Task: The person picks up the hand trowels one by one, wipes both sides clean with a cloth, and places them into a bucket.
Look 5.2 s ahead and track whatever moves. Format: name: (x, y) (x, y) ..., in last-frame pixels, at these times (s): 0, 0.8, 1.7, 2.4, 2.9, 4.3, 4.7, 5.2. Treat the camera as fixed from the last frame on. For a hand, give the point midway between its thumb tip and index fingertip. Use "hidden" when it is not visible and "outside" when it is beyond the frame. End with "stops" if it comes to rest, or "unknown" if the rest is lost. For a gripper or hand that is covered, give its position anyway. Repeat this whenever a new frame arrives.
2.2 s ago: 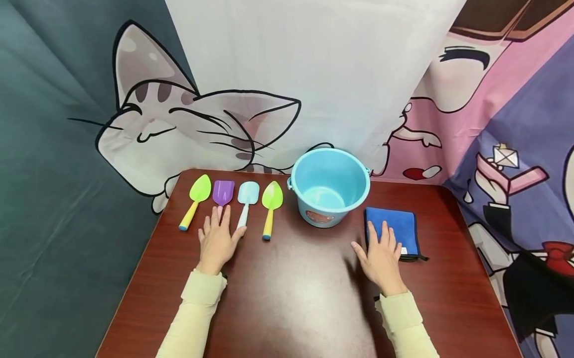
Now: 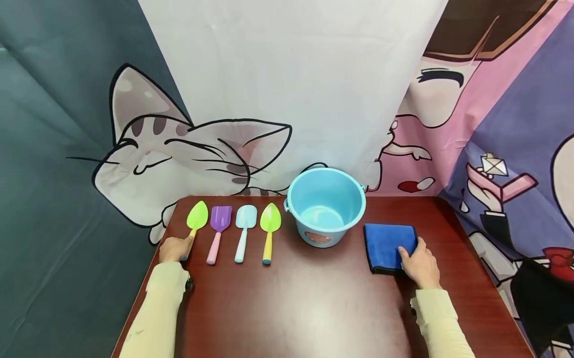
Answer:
green trowel with yellow handle: (195, 228) (195, 226) (195, 228) (196, 223) (206, 221) (245, 238) (257, 248) (270, 260)
folded blue cloth with black trim: (390, 248) (391, 248) (392, 249) (392, 247) (391, 247) (390, 243) (386, 247) (378, 258)
left hand: (185, 245) (185, 244) (186, 242) (188, 235) (197, 235) (236, 254) (246, 265) (258, 276)
right hand: (413, 245) (416, 250) (417, 252) (418, 248) (412, 244) (410, 242) (405, 249) (396, 257)

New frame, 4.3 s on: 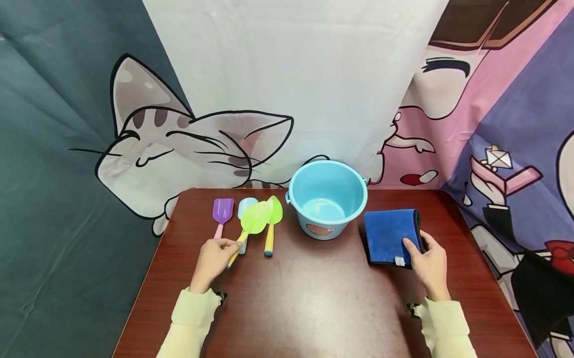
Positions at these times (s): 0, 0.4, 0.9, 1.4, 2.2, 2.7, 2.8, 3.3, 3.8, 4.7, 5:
green trowel with yellow handle: (248, 231) (259, 241) (272, 253) (284, 265) (300, 274) (295, 276) (295, 276) (291, 279) (300, 274) (301, 272) (297, 275)
folded blue cloth with black trim: (392, 237) (388, 240) (379, 251) (367, 253) (332, 261) (326, 267) (326, 268) (323, 268) (334, 262) (329, 255) (328, 261)
left hand: (238, 246) (249, 257) (260, 268) (270, 279) (287, 287) (287, 288) (288, 289) stops
right hand: (411, 236) (406, 242) (397, 250) (383, 252) (347, 261) (327, 284) (325, 286) (316, 284) (327, 276) (338, 263) (326, 273)

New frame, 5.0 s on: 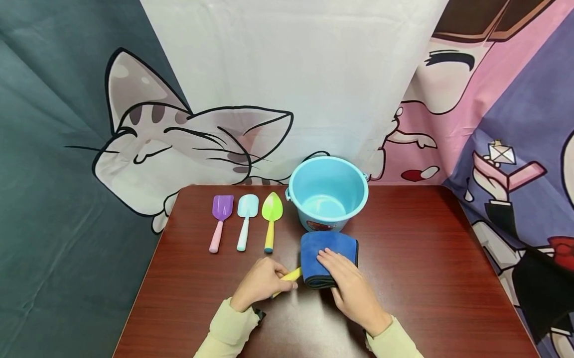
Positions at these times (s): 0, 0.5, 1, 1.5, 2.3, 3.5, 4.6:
green trowel with yellow handle: (298, 272) (294, 274) (301, 271) (302, 270) (297, 268) (303, 272) (298, 284)
folded blue cloth with black trim: (328, 259) (327, 260) (334, 256) (338, 252) (345, 250) (333, 253) (322, 265)
left hand: (293, 285) (292, 286) (290, 286) (287, 288) (289, 287) (297, 293) (300, 300)
right hand: (327, 271) (318, 280) (329, 271) (345, 261) (359, 258) (345, 261) (328, 279)

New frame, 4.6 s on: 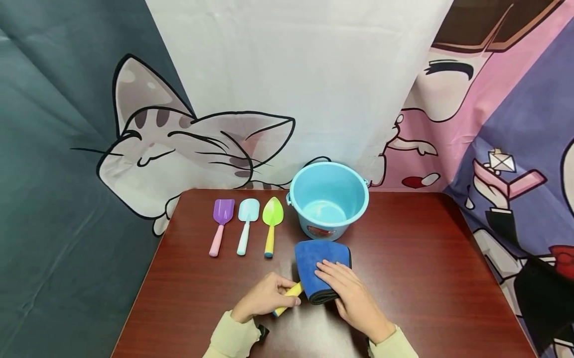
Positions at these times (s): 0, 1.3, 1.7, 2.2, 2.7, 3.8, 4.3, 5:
green trowel with yellow handle: (298, 288) (306, 278) (304, 279) (301, 283) (304, 283) (262, 226) (286, 207) (306, 203)
folded blue cloth with black trim: (322, 270) (339, 258) (326, 266) (326, 268) (336, 262) (362, 259) (367, 259) (367, 256)
left hand: (299, 305) (299, 300) (299, 298) (300, 298) (298, 301) (257, 242) (281, 218) (302, 207)
right hand: (328, 284) (352, 268) (339, 277) (332, 282) (343, 275) (375, 270) (379, 270) (380, 265)

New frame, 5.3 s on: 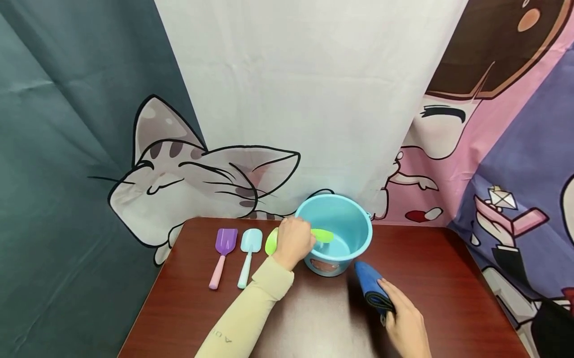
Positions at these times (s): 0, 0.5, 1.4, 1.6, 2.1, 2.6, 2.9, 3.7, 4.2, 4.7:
green trowel with yellow handle: (315, 235) (317, 248) (313, 244) stops
left hand: (304, 239) (307, 241) (311, 228) (296, 223) (245, 233) (214, 252) (219, 264) (220, 268) (219, 266) (224, 264)

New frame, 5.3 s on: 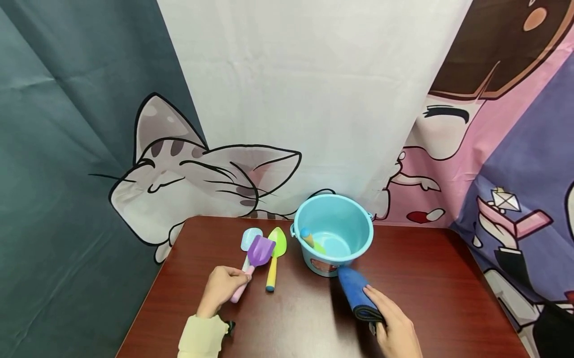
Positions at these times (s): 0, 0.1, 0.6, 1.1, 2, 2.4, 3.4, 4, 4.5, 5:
folded blue cloth with black trim: (360, 293) (355, 294) (344, 294) (332, 296) (327, 312) (335, 304) (331, 300) (333, 304) (342, 295) (346, 293)
purple trowel with pink handle: (253, 266) (259, 270) (277, 288) (295, 308) (292, 320) (302, 315) (303, 308) (301, 309) (306, 310) (308, 313)
left hand: (247, 279) (253, 283) (270, 302) (288, 318) (296, 324) (296, 325) (297, 322) (297, 323) (295, 328) (297, 332)
right hand: (372, 304) (369, 304) (357, 305) (346, 309) (326, 330) (335, 319) (336, 313) (332, 320) (344, 310) (359, 304)

